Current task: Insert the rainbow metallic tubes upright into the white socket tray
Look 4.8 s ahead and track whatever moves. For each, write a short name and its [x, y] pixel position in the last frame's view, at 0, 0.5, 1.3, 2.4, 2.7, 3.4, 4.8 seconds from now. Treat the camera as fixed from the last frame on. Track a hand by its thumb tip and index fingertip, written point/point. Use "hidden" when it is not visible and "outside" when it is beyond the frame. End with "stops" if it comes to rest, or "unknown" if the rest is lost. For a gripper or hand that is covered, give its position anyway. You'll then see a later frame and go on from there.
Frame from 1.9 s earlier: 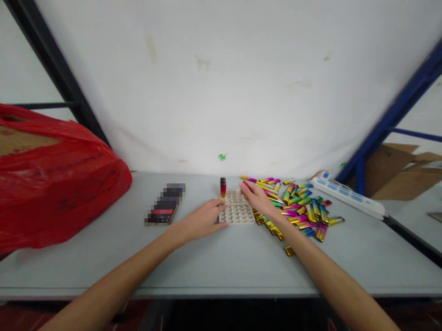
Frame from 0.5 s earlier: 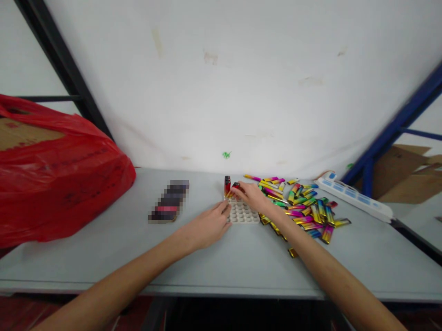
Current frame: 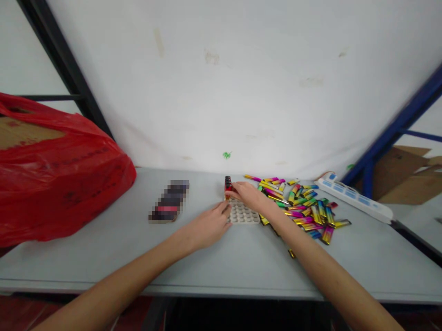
red-gold metallic tube: hidden [307, 184] [290, 179] [253, 194] [252, 193] [233, 194] [228, 193]
left hand: [231, 224]/[234, 213] [231, 222]/[234, 211] [230, 223]/[233, 210] [231, 223]/[236, 211] [232, 223]/[238, 211] [230, 224]/[230, 220] [232, 227]/[232, 191]
right hand: [226, 193]/[231, 193] [302, 182]/[299, 183] [290, 175]/[293, 169] [245, 192]/[252, 203] [243, 190]/[249, 199] [232, 193]/[236, 196] [240, 204]/[238, 205]

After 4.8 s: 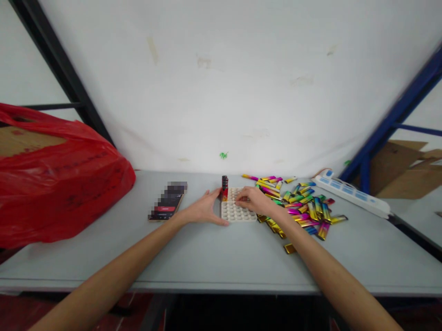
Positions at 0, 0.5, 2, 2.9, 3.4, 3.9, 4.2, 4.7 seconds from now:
pink-gold metallic tube: hidden hidden hidden hidden [294, 201] [293, 195] [290, 186] [270, 190]
left hand: [229, 226]/[229, 190] [227, 224]/[228, 191] [223, 223]/[222, 197] [224, 222]/[222, 198] [217, 210]/[210, 186] [217, 212]/[209, 190] [221, 211]/[216, 195] [227, 218]/[220, 202]
right hand: [237, 203]/[236, 204] [237, 202]/[235, 203] [295, 196]/[294, 194] [295, 203]/[293, 201] [294, 203]/[293, 202] [296, 197]/[294, 196] [293, 185]/[291, 191] [269, 184]/[270, 192]

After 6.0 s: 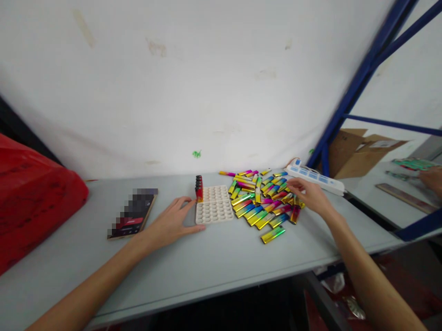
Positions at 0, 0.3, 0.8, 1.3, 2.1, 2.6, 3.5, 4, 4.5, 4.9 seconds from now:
red-gold metallic tube: [280, 195] [280, 195] [283, 192] [270, 176] [225, 198] [212, 197] [194, 199] [188, 198] stops
red-gold metallic tube: hidden hidden hidden hidden hidden hidden hidden hidden [246, 200] [246, 181]
right hand: [288, 187]/[285, 186] [287, 194]/[284, 194] [280, 196]/[279, 194] [270, 169]/[265, 170] [216, 196]/[227, 206] [211, 196]/[217, 204] [198, 202]/[205, 199] [245, 202]/[249, 205] [246, 206]/[245, 204] [243, 177]/[243, 177]

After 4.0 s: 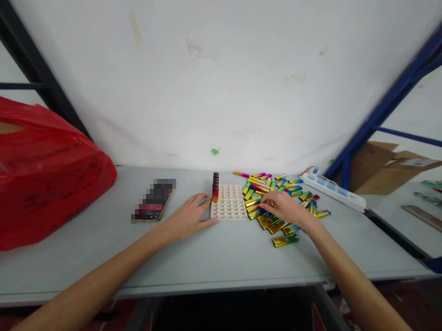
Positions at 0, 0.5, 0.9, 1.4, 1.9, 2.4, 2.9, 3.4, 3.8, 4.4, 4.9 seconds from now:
red-gold metallic tube: hidden [259, 202] [263, 182] [243, 189] [243, 194] [225, 200] [215, 196] stops
red-gold metallic tube: [314, 198] [314, 198] [314, 198] [314, 198] [314, 198] [314, 198] [314, 198] [315, 197] [315, 197] [314, 187] [253, 179]
right hand: [259, 204]/[262, 207] [259, 207]/[257, 205] [262, 179]/[260, 179] [233, 185]/[241, 197] [233, 190]/[241, 201] [223, 193]/[230, 203] [213, 200]/[219, 198] [282, 184]/[282, 187] [310, 193]/[316, 198] [310, 180]/[315, 179] [249, 174]/[247, 181]

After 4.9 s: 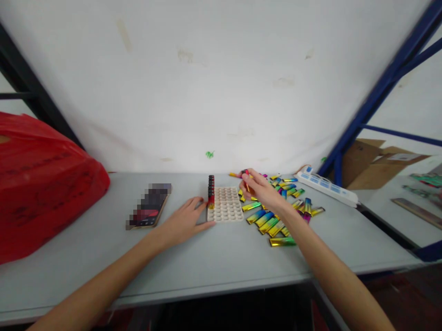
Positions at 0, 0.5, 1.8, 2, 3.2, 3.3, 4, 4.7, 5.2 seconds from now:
red-gold metallic tube: [247, 181] [236, 198] [213, 205] [209, 205] [211, 201] stops
red-gold metallic tube: hidden hidden hidden hidden hidden hidden hidden [263, 188] [258, 175]
left hand: [215, 222]/[211, 204] [215, 222]/[211, 205] [216, 224]/[211, 206] [216, 224]/[210, 208] [205, 217]/[194, 193] [208, 219]/[197, 195] [213, 227]/[206, 202] stops
right hand: [243, 176]/[242, 182] [224, 195]/[237, 206] [213, 207]/[216, 207] [210, 208]/[215, 207] [242, 181]/[244, 188] [254, 174]/[254, 178] [263, 187]/[259, 184] [257, 192]/[259, 191] [256, 167]/[253, 168]

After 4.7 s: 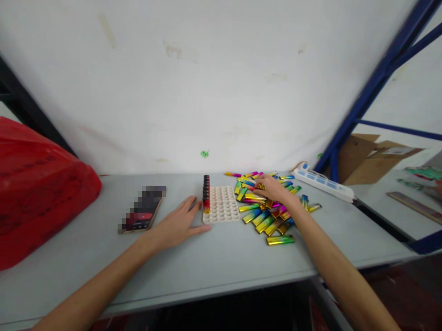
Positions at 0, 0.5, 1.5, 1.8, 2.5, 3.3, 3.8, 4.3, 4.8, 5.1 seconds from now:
red-gold metallic tube: [260, 187] [253, 173] [229, 199] [224, 205] [209, 208] stops
right hand: [254, 190]/[255, 189] [250, 165]/[248, 166] [218, 195]/[227, 205] [218, 201]/[225, 208] [207, 210]/[211, 210] [206, 215]/[214, 214] [263, 192]/[263, 193] [272, 191]/[268, 191] [277, 198]/[276, 187] [268, 193]/[268, 187]

